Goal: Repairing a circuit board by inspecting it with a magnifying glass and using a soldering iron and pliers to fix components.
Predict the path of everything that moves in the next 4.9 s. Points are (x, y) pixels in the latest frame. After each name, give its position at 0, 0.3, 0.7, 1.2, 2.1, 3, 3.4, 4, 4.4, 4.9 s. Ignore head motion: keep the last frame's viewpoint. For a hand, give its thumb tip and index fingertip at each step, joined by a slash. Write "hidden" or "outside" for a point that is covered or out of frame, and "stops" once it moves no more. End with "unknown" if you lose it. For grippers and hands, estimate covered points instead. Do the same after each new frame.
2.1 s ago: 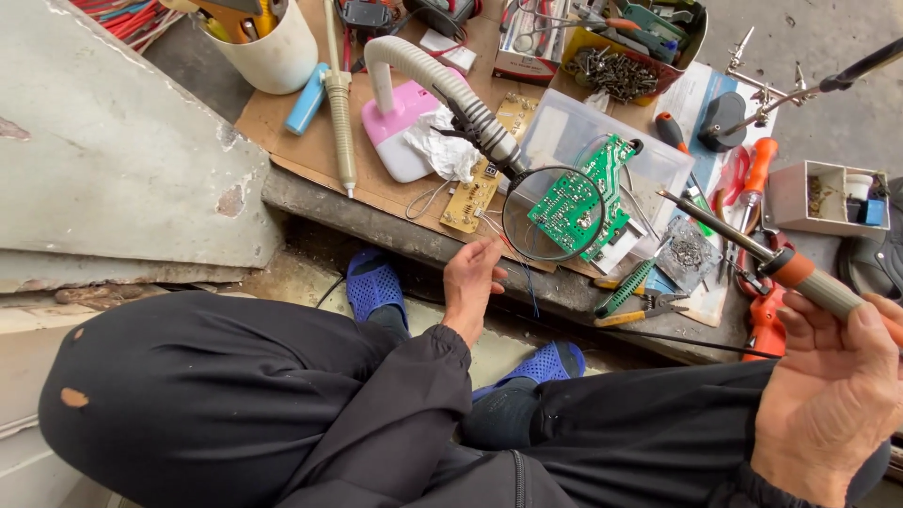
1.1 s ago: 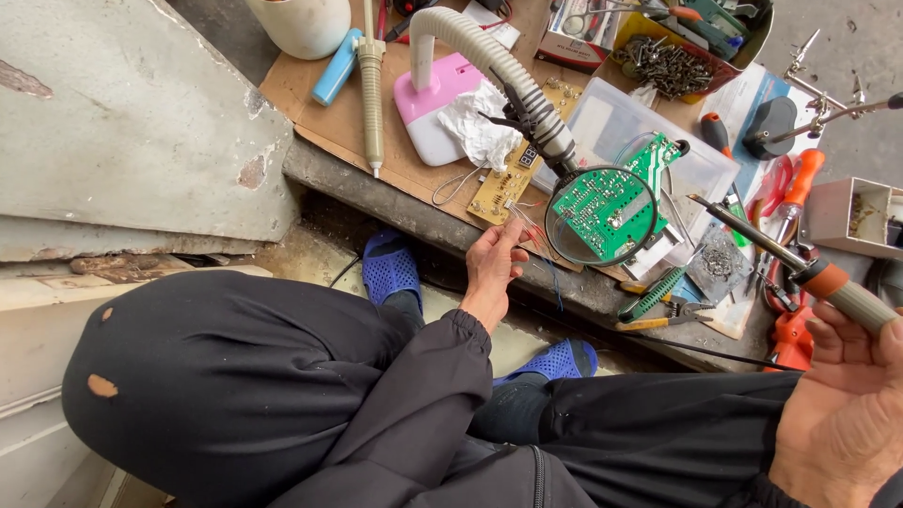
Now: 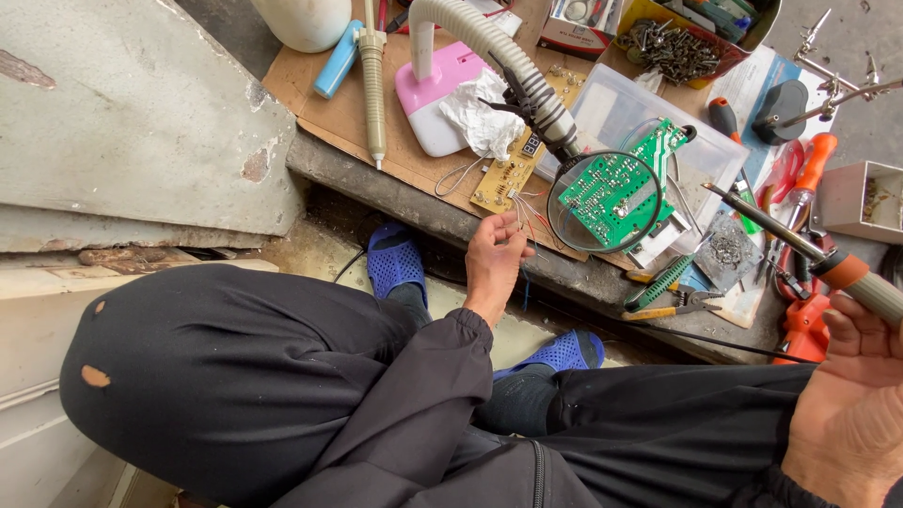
orange and grey soldering iron: (845, 272) (854, 281) (872, 287) (877, 295) outside outside outside outside outside (829, 230)
thin blue and red wires: (526, 240) (519, 248) (521, 251) (527, 259) (546, 269) (585, 289) (577, 219) (577, 239) (577, 234) (578, 226)
left hand: (521, 239)/(517, 217) (520, 273)/(522, 268) (519, 275)/(518, 269) (528, 301)/(528, 298) (565, 339)/(558, 337) (578, 287)/(577, 289) (590, 263)/(585, 257) (561, 202)/(562, 205) (565, 195)/(563, 199) (566, 201)/(556, 235)
right hand: outside/(891, 292) outside/(887, 299) outside outside outside outside outside outside outside (887, 272)/outside

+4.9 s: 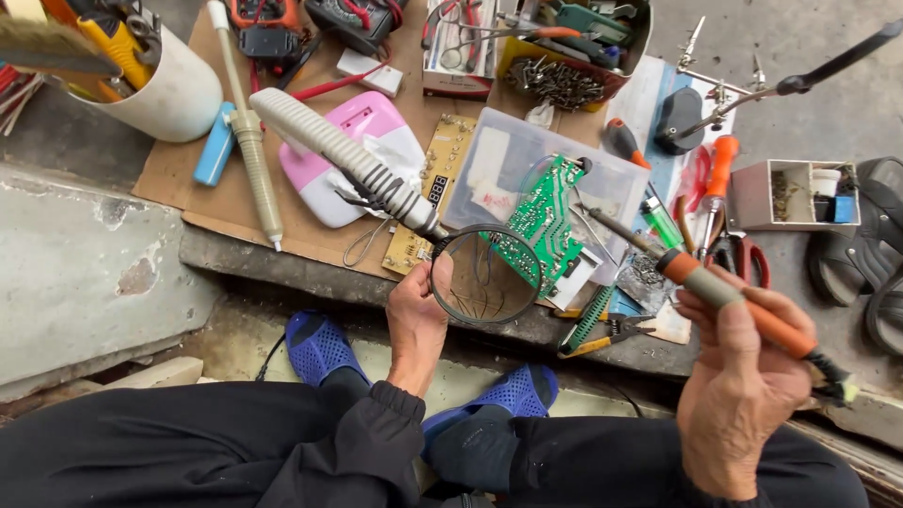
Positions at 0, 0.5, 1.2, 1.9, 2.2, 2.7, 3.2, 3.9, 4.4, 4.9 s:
orange and grey soldering iron: (683, 268) (600, 285) (594, 284) (759, 301) (724, 302) (717, 312) (716, 309) stops
thin blue and red wires: (466, 285) (463, 276) (464, 265) (472, 283) stops
left hand: (448, 262)/(447, 297) (450, 273)/(462, 271) (466, 267)/(463, 263) (445, 241)/(452, 250) (455, 245)/(452, 249) (466, 243)/(455, 247) (458, 245)/(449, 250) stops
right hand: (735, 310)/(763, 291) (646, 318)/(659, 295) (644, 309)/(653, 290) (794, 321)/(810, 323) (758, 310)/(770, 310) (747, 324)/(758, 318) stops

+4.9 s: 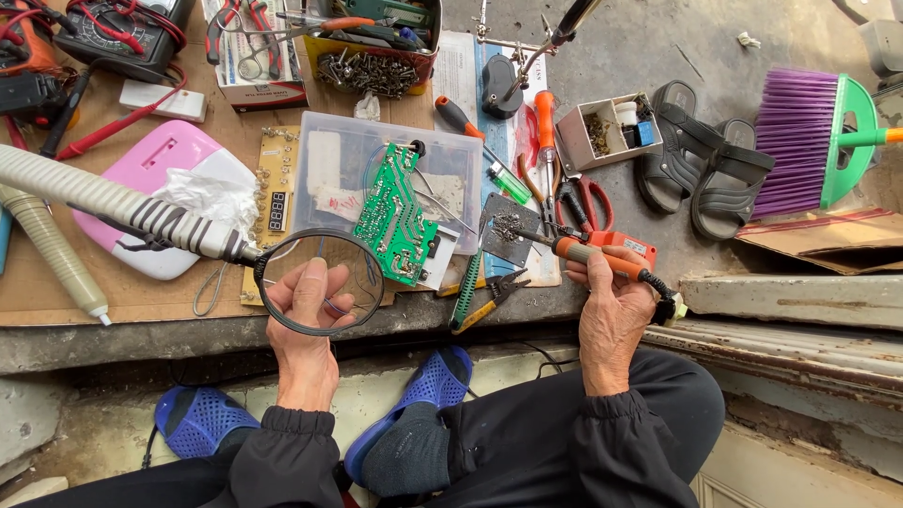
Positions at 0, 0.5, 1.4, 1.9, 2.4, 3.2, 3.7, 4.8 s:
orange and grey soldering iron: (567, 247) (567, 247) (569, 248) (571, 246) (572, 247) (603, 240) (615, 249) (444, 254)
thin blue and red wires: (340, 292) (340, 292) (340, 293) (339, 292) (336, 292) (317, 246) (318, 245) (325, 260)
left hand: (313, 264)/(311, 269) (315, 265)/(313, 269) (315, 264)/(313, 268) (316, 264)/(314, 268) (316, 267)/(315, 269) (312, 263)/(313, 267) (310, 270)/(314, 269) (326, 269)/(344, 280)
right hand: (595, 253)/(602, 245) (594, 250)/(602, 242) (599, 252)/(606, 244) (603, 252)/(609, 245) (605, 252)/(610, 248) (647, 260)/(654, 253) (663, 277)/(669, 262) (495, 264)/(505, 247)

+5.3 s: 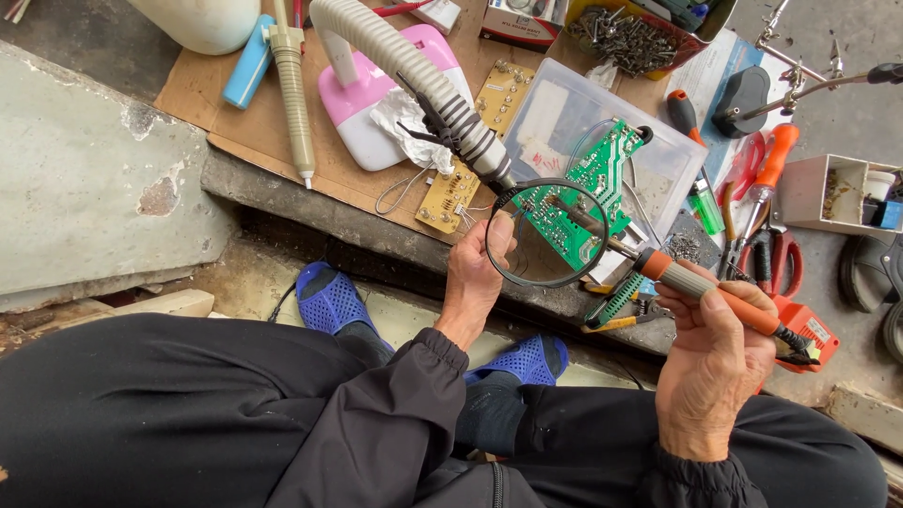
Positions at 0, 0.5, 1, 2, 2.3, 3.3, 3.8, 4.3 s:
orange and grey soldering iron: (657, 265) (821, 293) (878, 209) (843, 161) stops
yellow-handled pliers: (634, 310) (634, 310) (634, 310) (634, 310) (603, 324) (647, 306) (741, 316) (616, 350)
thin blue and red wires: (508, 217) (508, 218) (507, 218) (511, 217) (510, 239) (489, 251) (487, 261) (467, 267)
green-handled knife: (617, 296) (617, 296) (617, 296) (617, 296) (617, 296) (628, 291) (627, 314) (627, 314)
left hand: (504, 221)/(513, 246) (506, 229)/(509, 229) (496, 226)/(491, 224) (514, 254)/(512, 243) (499, 274)/(498, 273) (518, 283)/(516, 278) (528, 312)/(529, 304) (523, 330)/(527, 322)
right hand: (712, 300)/(728, 288) (858, 344)/(853, 327) (891, 250)/(877, 239) (800, 300)/(772, 305) (631, 296)/(650, 296) (679, 296)/(691, 312) (801, 334)/(799, 326) (616, 351)/(604, 318)

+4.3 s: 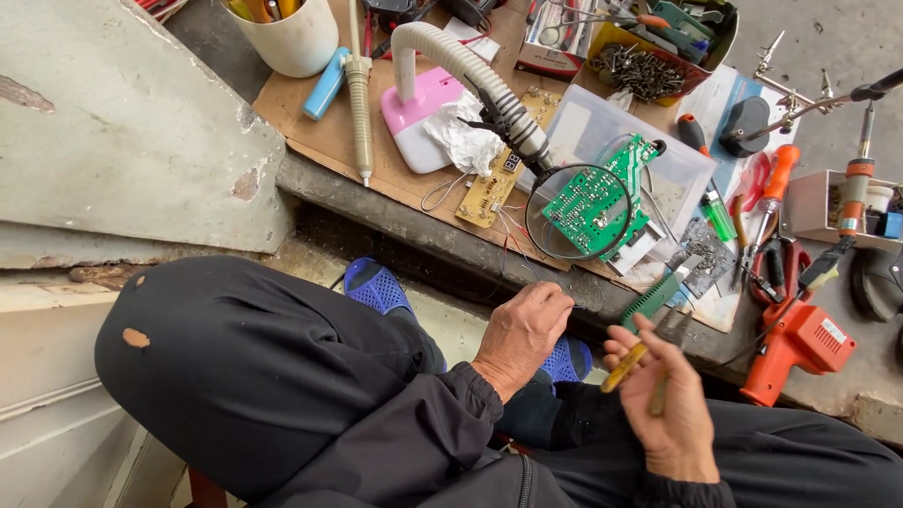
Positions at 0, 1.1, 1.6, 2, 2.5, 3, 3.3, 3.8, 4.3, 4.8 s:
yellow-handled pliers: (652, 346) (575, 319) (573, 320) (571, 321) (570, 324) (565, 326) (563, 325) (563, 324) (566, 315) (566, 314)
thin blue and red wires: (515, 254) (537, 263) (535, 263) (534, 264) (531, 264) (538, 266) stops
left hand: (563, 311)/(568, 303) (565, 293)/(564, 288) (565, 293)/(564, 288) (563, 294)/(562, 292) (561, 296)/(557, 297) (558, 297)/(555, 298) (558, 296)/(556, 298) (560, 293)/(560, 297) (555, 291)/(553, 295) (553, 290)/(550, 295)
right hand: (652, 337)/(639, 313) (563, 335)/(552, 315) (562, 336)/(555, 310) (561, 338)/(555, 311) (560, 340)/(552, 317) (562, 332)/(571, 310) (567, 334)/(578, 319) (572, 337)/(580, 322) (575, 330)/(591, 314) (577, 329)/(592, 312)

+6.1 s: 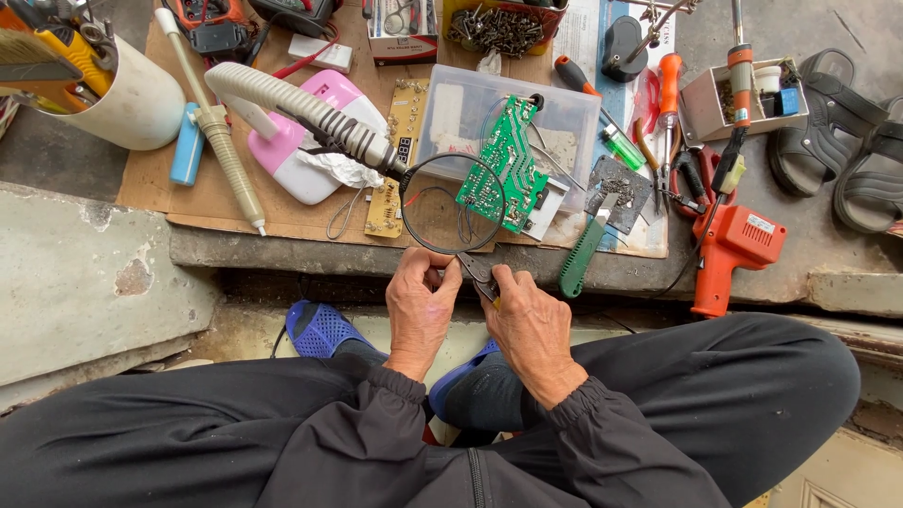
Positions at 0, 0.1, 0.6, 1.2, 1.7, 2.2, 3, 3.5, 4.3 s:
yellow-handled pliers: (485, 284) (485, 284) (488, 286) (485, 283) (476, 282) (458, 283) (538, 275) (505, 269) (508, 262)
thin blue and red wires: (443, 246) (444, 246) (439, 246) (442, 247) (435, 251) (420, 237) (417, 232) (432, 250) (439, 252)
left hand: (456, 263)/(451, 269) (457, 262)/(452, 268) (456, 266)/(458, 273) (465, 255)/(473, 267) (436, 261)/(435, 260) (400, 242)/(414, 230) (400, 229)/(412, 217) (421, 228)/(425, 239) (434, 226)/(440, 231)
right hand: (483, 293)/(498, 277) (481, 292)/(498, 278) (498, 296)/(500, 278) (476, 291)/(472, 293) (469, 282)/(463, 294) (451, 288)/(452, 307) (513, 281)/(502, 297) (469, 273)/(475, 255) (467, 269)/(476, 246)

